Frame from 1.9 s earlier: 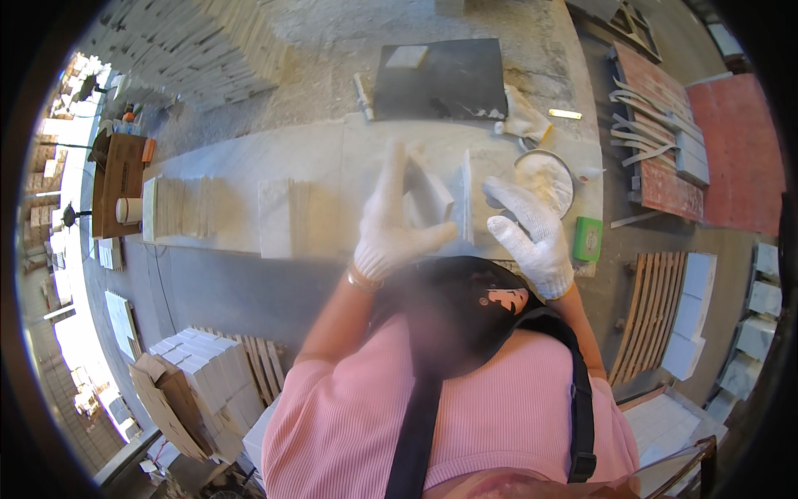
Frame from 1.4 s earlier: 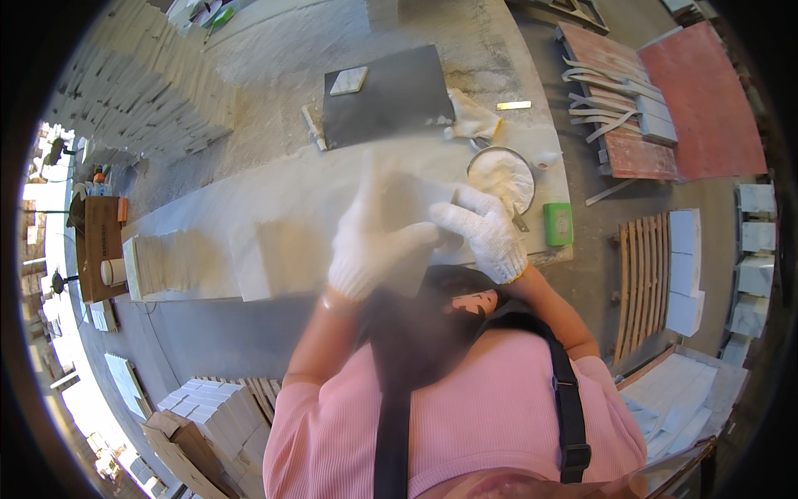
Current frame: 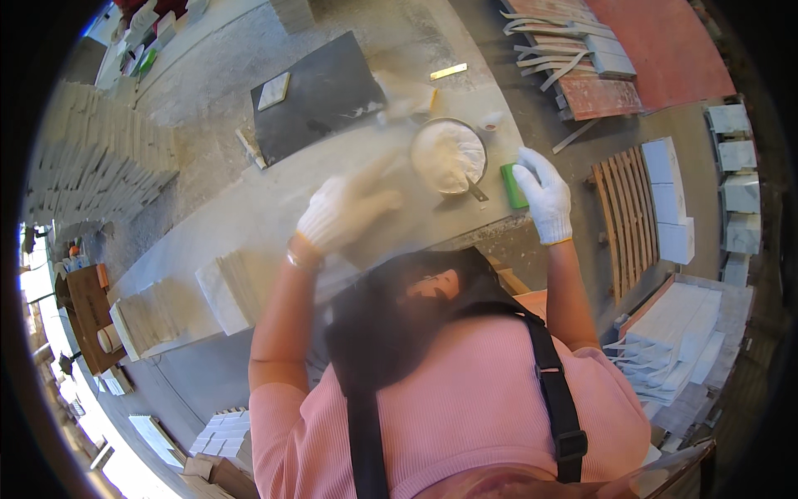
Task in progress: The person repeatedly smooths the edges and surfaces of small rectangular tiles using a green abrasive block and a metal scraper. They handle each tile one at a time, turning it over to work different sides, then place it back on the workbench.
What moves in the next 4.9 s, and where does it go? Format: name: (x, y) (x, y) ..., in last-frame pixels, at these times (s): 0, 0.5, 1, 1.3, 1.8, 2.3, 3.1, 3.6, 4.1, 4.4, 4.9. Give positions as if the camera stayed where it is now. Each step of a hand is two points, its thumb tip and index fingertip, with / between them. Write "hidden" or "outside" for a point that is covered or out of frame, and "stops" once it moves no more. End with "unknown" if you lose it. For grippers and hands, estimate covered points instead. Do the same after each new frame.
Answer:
green abrasive block: (514, 186) (528, 176) (451, 179) (449, 175) (454, 187) (453, 200) (452, 198) (445, 173) (513, 170) (522, 178) (522, 178)
white rectangular marble tile: (380, 203) (396, 202) (400, 199) (403, 196) (404, 196) (404, 198) (402, 199) (395, 196) stops
left hand: (389, 203)/(386, 156) (416, 216)/(407, 166) (421, 225)/(412, 176) (420, 223)/(415, 175) (421, 222)/(415, 175) (423, 223)/(417, 176) (421, 222)/(417, 176) (422, 223)/(417, 174) (468, 281)/(477, 253) (376, 224)/(375, 196) (298, 226)/(297, 210)
right hand: (517, 166)/(523, 151) (520, 180)/(540, 152) (459, 187)/(452, 150) (452, 184)/(456, 145) (458, 194)/(462, 155) (458, 211)/(462, 163) (456, 211)/(461, 164) (442, 188)/(454, 143) (507, 174)/(523, 152) (479, 180)/(468, 155) (483, 217)/(470, 203)

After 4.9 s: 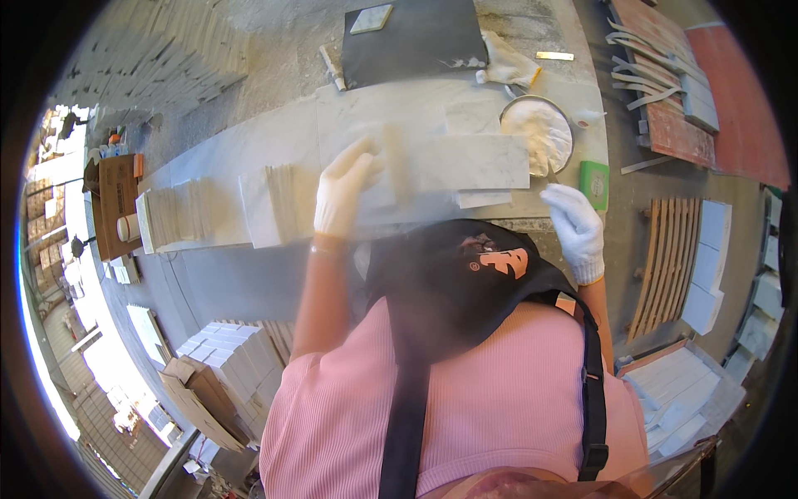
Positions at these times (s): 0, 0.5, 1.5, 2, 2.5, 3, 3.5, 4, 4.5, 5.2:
white rectangular marble tile: (471, 162) (476, 161) (470, 149) (451, 133) (437, 130) (392, 148) (372, 169) (368, 163) stops
left hand: (365, 155)/(368, 140) (406, 146)/(416, 139) (449, 160)/(456, 151) (432, 144)/(446, 135) (431, 136)/(449, 129) (393, 164)/(402, 156) (363, 178)/(369, 180) (389, 174)/(349, 147) (399, 168)/(366, 118) (408, 139)/(392, 100)
right hand: (553, 208)/(545, 190) (534, 163)/(526, 158) (496, 153)/(493, 112) (524, 190)/(519, 146) (462, 195)/(478, 120) (543, 160)/(565, 115) (523, 180)/(531, 138) (445, 183)/(444, 141) (433, 136)/(436, 91) (514, 204)/(529, 158)

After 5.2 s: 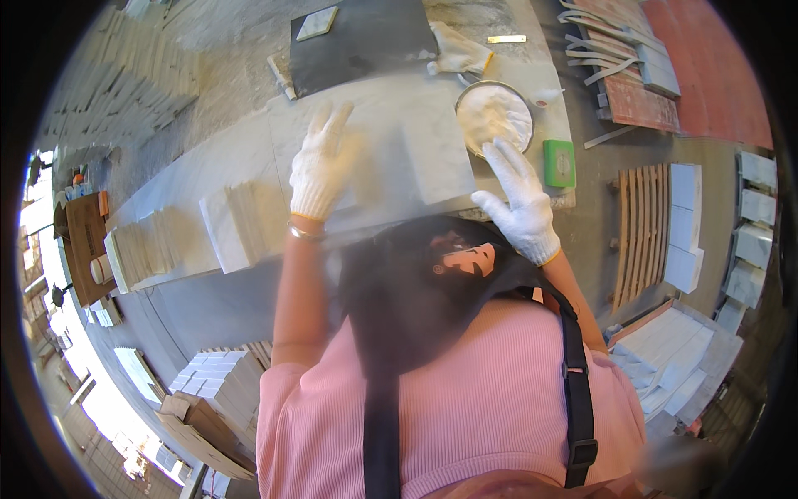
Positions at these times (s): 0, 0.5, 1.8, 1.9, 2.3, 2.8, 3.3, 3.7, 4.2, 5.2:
white rectangular marble tile: (438, 153) (438, 153) (447, 166) (448, 165) (445, 153) (433, 150) (431, 141) (435, 149) (448, 171) (356, 165)
left hand: (364, 141)/(344, 104) (409, 143)/(391, 91) (391, 158)/(387, 130) (385, 159)/(386, 127) (433, 156)/(446, 143) (421, 153)/(439, 143) (407, 150)/(412, 128) (416, 150)/(433, 158) (439, 165)/(443, 163) (334, 134)/(343, 136)
right hand: (480, 193)/(489, 144) (493, 173)/(504, 129) (489, 179)/(487, 154) (494, 178)/(492, 151) (508, 155)/(507, 120) (509, 139)/(509, 103) (526, 135)/(509, 115) (481, 187)/(472, 151) (486, 157)/(473, 148) (497, 149)/(485, 133)

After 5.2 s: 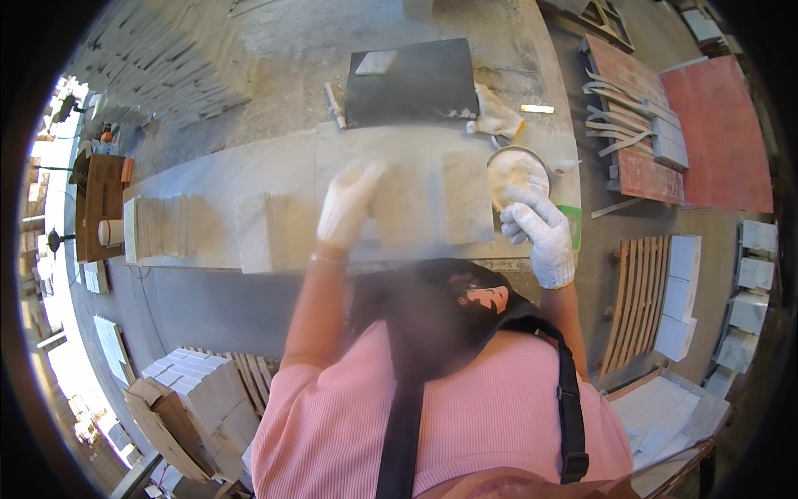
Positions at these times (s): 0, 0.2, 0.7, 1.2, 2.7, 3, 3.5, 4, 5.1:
white rectangular marble tile: (401, 200) (363, 197) stops
white rectangular marble tile: (468, 197) (468, 197) (468, 197) (468, 197) (468, 197) (476, 205) (480, 197) (466, 182) (490, 226)
left hand: (382, 168)/(386, 173) (352, 175)/(354, 172) (359, 190)/(328, 168) (389, 184)/(362, 156) (432, 228)/(437, 211) (442, 240)/(450, 226) (422, 196)/(429, 190) (448, 188)/(457, 179) (483, 225)/(478, 229)
right hand: (519, 207)/(510, 192) (523, 206)/(516, 191) (463, 211)/(470, 170) (427, 163)/(434, 126) (500, 234)/(491, 220) (512, 223)/(500, 220) (514, 212)/(501, 223) (497, 214)/(488, 187) (519, 209)/(503, 187)

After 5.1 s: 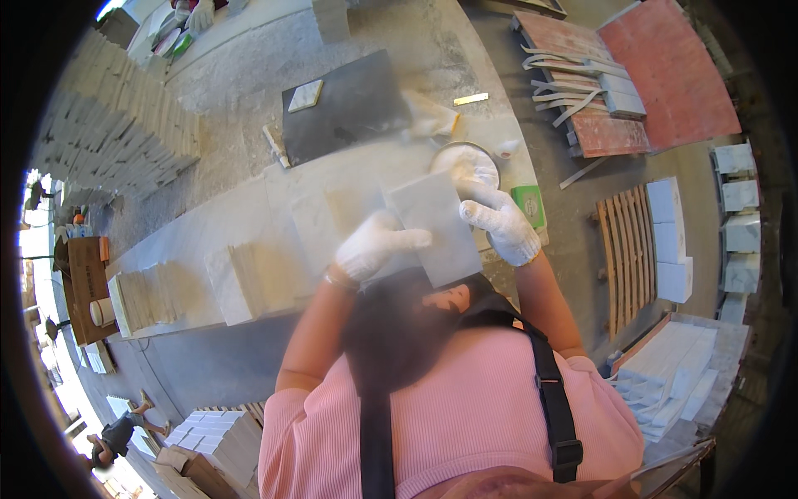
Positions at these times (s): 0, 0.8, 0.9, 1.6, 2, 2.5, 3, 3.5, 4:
metal scraper: (488, 213) (488, 213) (488, 213) (488, 213) (480, 207) (482, 187) (466, 191) (498, 192) (492, 191)
white rectangular marble tile: (435, 230) (442, 225) (442, 224) (424, 214) (427, 228) (400, 241) (394, 259) (408, 234) (433, 219)
left hand: (431, 230)/(429, 234) (421, 208)/(431, 221) (423, 208)/(431, 221) (415, 202)/(408, 195) (423, 212)/(418, 206) (389, 226)/(390, 221) (379, 244)/(374, 240) (399, 217)/(398, 216) (427, 201)/(421, 201)
right hand: (465, 205)/(448, 186) (465, 199)/(453, 184) (465, 198)/(454, 185) (495, 207)/(504, 192) (476, 217)/(479, 198) (495, 201)/(492, 192) (480, 199)/(468, 202) (513, 204)/(509, 197) (505, 196)/(501, 188)

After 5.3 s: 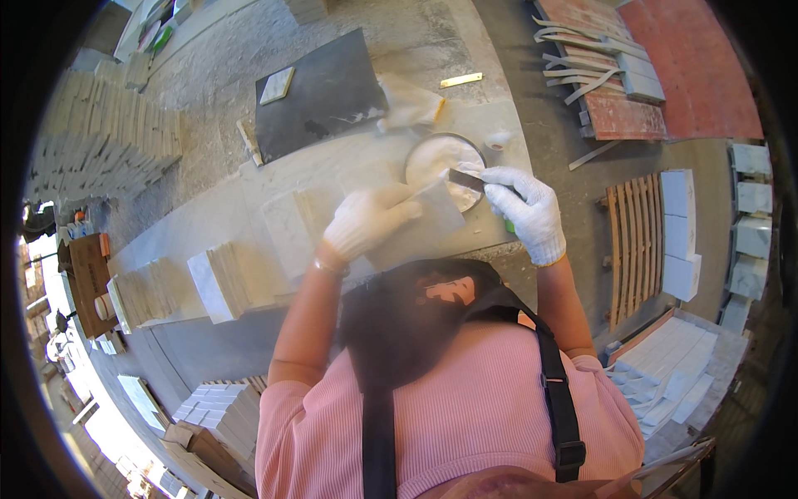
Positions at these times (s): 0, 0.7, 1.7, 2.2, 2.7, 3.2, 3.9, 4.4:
right hand: (489, 189)/(483, 174) (492, 191)/(486, 176) (480, 190)/(477, 181) (496, 189)/(488, 176) (495, 191)/(489, 175) (489, 195)/(482, 181) (477, 190)/(479, 182) (496, 146)/(501, 132)

